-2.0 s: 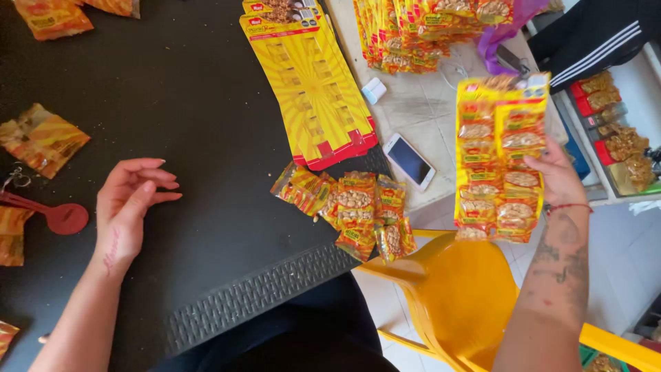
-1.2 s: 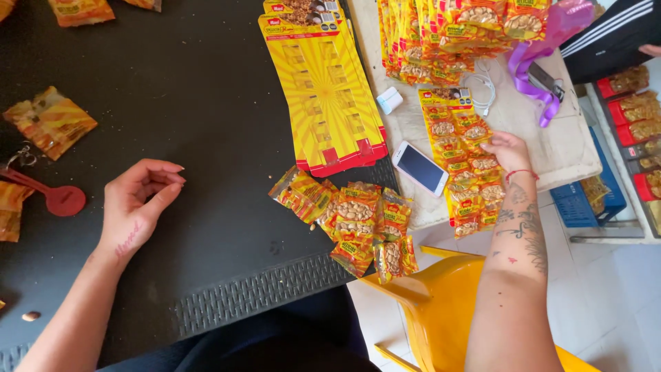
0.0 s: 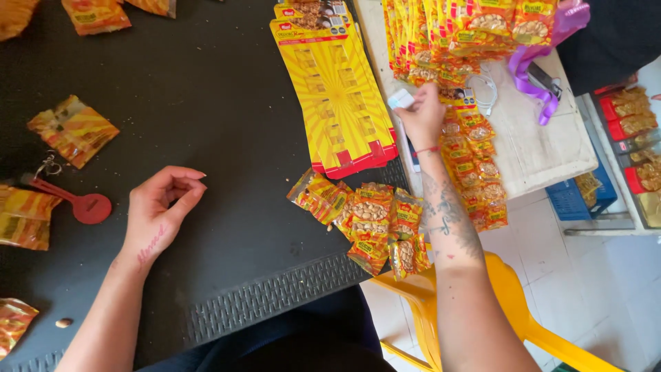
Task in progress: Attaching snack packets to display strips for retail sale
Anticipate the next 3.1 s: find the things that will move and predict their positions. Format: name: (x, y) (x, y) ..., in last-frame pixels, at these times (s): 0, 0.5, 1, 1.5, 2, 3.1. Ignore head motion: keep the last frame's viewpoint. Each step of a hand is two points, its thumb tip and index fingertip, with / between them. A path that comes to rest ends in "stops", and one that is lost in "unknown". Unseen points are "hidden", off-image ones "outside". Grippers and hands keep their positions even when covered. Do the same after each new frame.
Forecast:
white charger plug: (401, 100) (412, 137) hidden hidden hidden (417, 144)
yellow display card with windows: (334, 93) (334, 93) (332, 86) (322, 46) (309, 38) (232, 232)
left hand: (202, 189)/(202, 175) (205, 192)/(205, 178) (208, 195)/(208, 182) (222, 113)/(66, 22) (276, 73)/(270, 66) (190, 203)/(136, 122)
right hand: (392, 111)/(413, 94) (393, 140)/(414, 117) (370, 127)/(381, 115) (394, 118)/(400, 117) (370, 131)/(378, 122) (294, 189)/(321, 130)

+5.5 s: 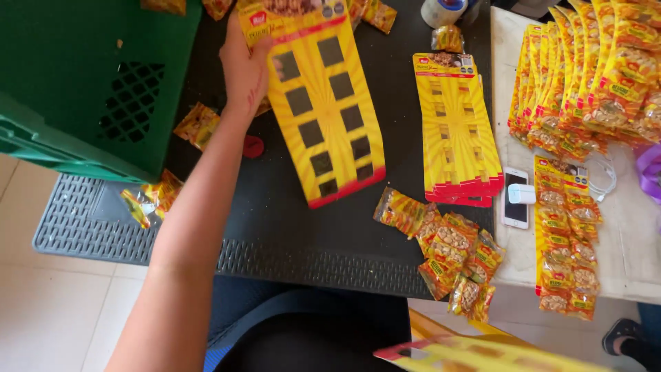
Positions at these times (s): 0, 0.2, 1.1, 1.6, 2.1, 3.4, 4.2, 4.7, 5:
yellow display card with windows: (318, 101) (324, 139) (334, 159) (331, 148) stops
yellow display card with windows: hidden (534, 278) (461, 147) stops
orange peanut packet: hidden hidden (340, 14) (332, 205) (329, 237) (326, 237) (321, 238) stops
orange peanut packet: (300, 18) (300, 18) (300, 18) (300, 18) (300, 18) (297, 16) (322, 218) (316, 198) (306, 199)
left hand: (265, 35)/(250, 10) (294, 74)/(261, 31) (344, 226)/(346, 189) (344, 216)/(334, 177) (325, 230)/(324, 235) (347, 265)/(341, 219) (321, 216)/(319, 210) (310, 181)/(307, 177) (291, 97)/(282, 93)

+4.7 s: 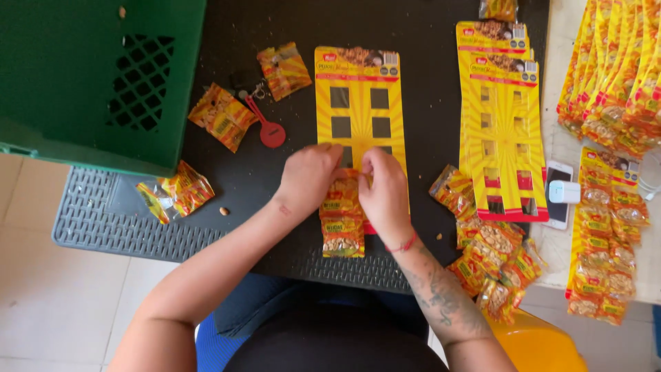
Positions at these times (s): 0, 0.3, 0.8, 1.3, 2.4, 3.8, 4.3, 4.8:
orange peanut packet: outside outside (352, 96) (344, 191) (341, 172) stops
orange peanut packet: outside outside outside hidden (344, 43) (339, 126) (340, 130) (341, 134)
orange peanut packet: outside outside outside outside outside outside (377, 48) (358, 95)
left hand: (335, 170)/(332, 166) (319, 76)/(309, 70) (342, 74)/(340, 42) (346, 186)/(346, 145) (338, 58)/(339, 41) (379, 171)/(378, 124) (361, 117)/(336, 70) (340, 91)/(342, 87)
right hand: (361, 171)/(364, 167) (327, 189)/(330, 182) (366, 161)/(387, 132) (350, 174)/(357, 163) (362, 147)/(370, 120) (407, 13)/outside (393, 35)/outside (372, 100)/(377, 66)

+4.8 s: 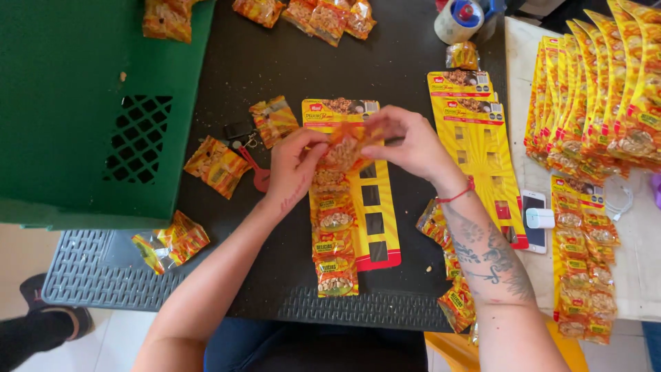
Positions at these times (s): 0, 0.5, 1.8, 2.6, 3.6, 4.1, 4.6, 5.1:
orange peanut packet: (347, 147) (329, 152) (328, 143) stops
orange peanut packet: (328, 23) (328, 23) (353, 164) (382, 258) (388, 274) stops
orange peanut packet: (299, 14) (299, 14) (299, 14) hidden (411, 218) (382, 264) (378, 227) (373, 244)
left hand: (330, 143)/(332, 140) (310, 139)/(299, 120) (345, 169)/(344, 159) (368, 234)/(366, 231) (406, 248)/(410, 245) (372, 251)/(368, 247) (338, 117)/(329, 100) outside
right hand: (360, 151)/(363, 120) (337, 130)/(342, 116) (363, 197)/(370, 181) (387, 246)/(391, 236) (422, 223)/(410, 209) (385, 248)/(389, 246) (356, 244)/(362, 222) (355, 256)/(358, 231)

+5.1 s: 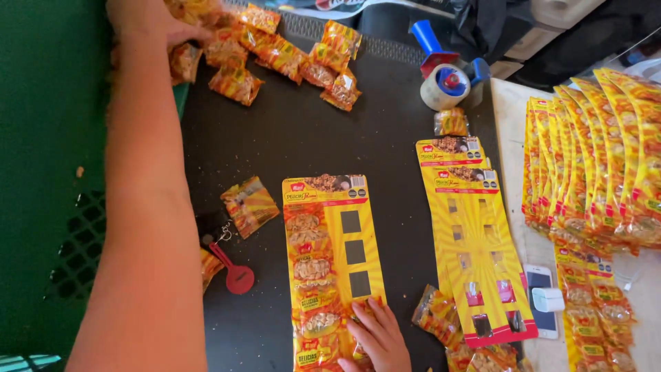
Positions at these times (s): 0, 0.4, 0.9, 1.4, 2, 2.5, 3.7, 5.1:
orange peanut packet: hidden hidden hidden (381, 332) (369, 321) (363, 297) hidden (367, 299)
orange peanut packet: hidden hidden hidden hidden hidden hidden (365, 300) (359, 266)
bunch of orange peanut packets: (186, 26) (238, 88) (249, 121) (240, 190) (240, 190) (240, 190) (240, 190) hidden
left hand: (210, 50)/(163, 12) (249, 100)/(235, 68) (233, 94)/(223, 62) (383, 321)/(380, 319) (356, 289)/(358, 289) (282, 221)/(270, 193) (354, 267)/(357, 268) (338, 153)/(341, 154)
right hand: (341, 351)/(344, 319) (344, 354)/(347, 320) (365, 363)/(372, 346) (368, 349)/(392, 311) (375, 284)/(384, 282) (350, 284)/(353, 281) (362, 266)/(372, 258) (371, 187)/(377, 169)

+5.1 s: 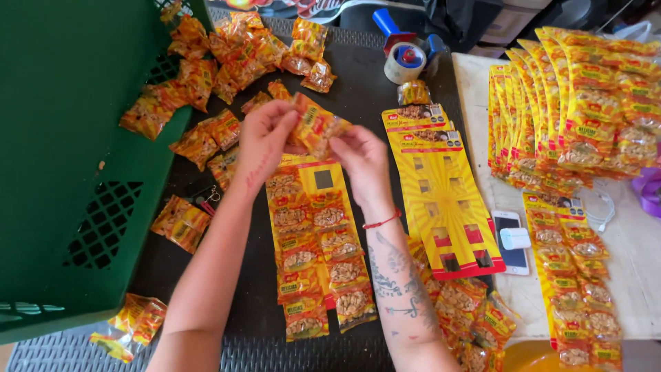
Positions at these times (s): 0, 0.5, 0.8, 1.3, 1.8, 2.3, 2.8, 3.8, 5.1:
yellow display card with windows: (313, 225) (313, 225) (313, 225) (313, 225) (313, 225) (313, 225) (297, 238) (610, 317) hidden
yellow display card with windows: (446, 204) (446, 204) (446, 204) (446, 204) (446, 204) (446, 204) (446, 204) (446, 204) (309, 255)
orange peanut packet: (306, 318) (306, 318) (306, 318) (306, 318) (306, 318) (306, 318) (251, 331) outside hidden
orange peanut packet: (299, 284) (299, 284) (299, 284) (299, 284) (299, 284) (299, 284) (259, 293) (581, 362) hidden
orange peanut packet: (296, 255) (296, 255) (296, 255) (296, 255) (296, 255) (296, 255) (267, 262) (580, 330) hidden
orange peanut packet: (291, 218) (291, 218) (291, 218) (291, 218) (291, 218) (291, 218) (276, 225) (577, 296) hidden
orange peanut packet: (285, 184) (285, 184) (285, 184) (285, 184) (285, 184) (285, 184) (282, 193) (576, 264) hidden
orange peanut packet: (355, 308) (355, 308) (355, 308) (355, 308) (355, 308) (355, 308) (303, 336) outside hidden
orange peanut packet: (347, 273) (347, 273) (347, 273) (347, 273) (347, 273) (347, 273) (307, 296) outside hidden
orange peanut packet: (340, 244) (340, 244) (340, 244) (340, 244) (340, 244) (340, 244) (309, 266) (633, 343) hidden
orange peanut packet: (329, 214) (329, 214) (329, 214) (329, 214) (329, 214) (329, 214) (311, 234) (629, 313) hidden
orange peanut packet: (315, 126) (360, 167) (322, 182) (321, 182) (320, 183) (320, 183) (315, 196) (624, 278) hidden
orange peanut packet: (256, 103) (256, 103) (256, 103) (256, 103) (261, 113) (298, 132) (289, 159) (300, 181) (294, 173)
left hand: (296, 112)/(300, 114) (338, 160)/(327, 124) (323, 167)/(324, 156) (304, 170)/(303, 152) (247, 123)/(260, 115) (294, 139)/(288, 130) (284, 159)/(280, 156) (298, 168)/(289, 151) (193, 313)/(215, 294)
right hand: (329, 140)/(335, 126) (361, 145)/(365, 134) (332, 172)/(338, 144) (328, 164)/(331, 151) (317, 152)/(317, 142) (330, 157)/(343, 151) (312, 252)/(325, 216) (651, 354)/(655, 323) (295, 184)/(288, 170)

